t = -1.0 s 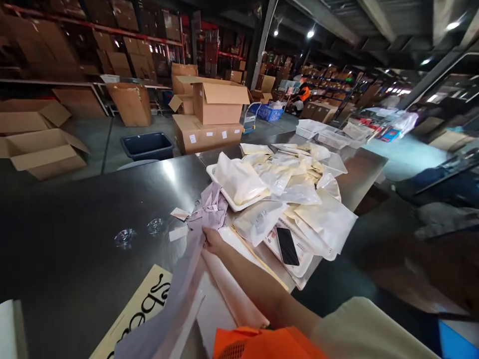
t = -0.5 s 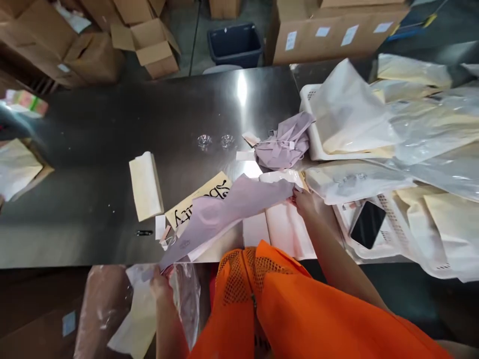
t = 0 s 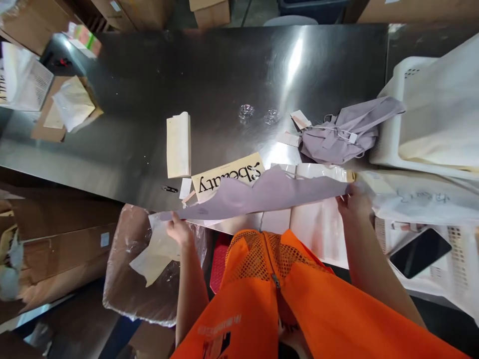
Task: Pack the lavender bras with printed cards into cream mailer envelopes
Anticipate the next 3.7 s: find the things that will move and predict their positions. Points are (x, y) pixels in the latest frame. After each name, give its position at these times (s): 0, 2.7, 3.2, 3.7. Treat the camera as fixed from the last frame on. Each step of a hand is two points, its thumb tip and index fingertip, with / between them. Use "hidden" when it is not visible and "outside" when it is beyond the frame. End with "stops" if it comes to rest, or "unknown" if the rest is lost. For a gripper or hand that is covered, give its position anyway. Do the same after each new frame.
cream mailer envelope with black lettering: (227, 177) (254, 162) (249, 168) (256, 161)
left hand: (178, 207)/(186, 210) (256, 170)/(256, 177) (254, 185)/(250, 193) (264, 177)/(267, 179)

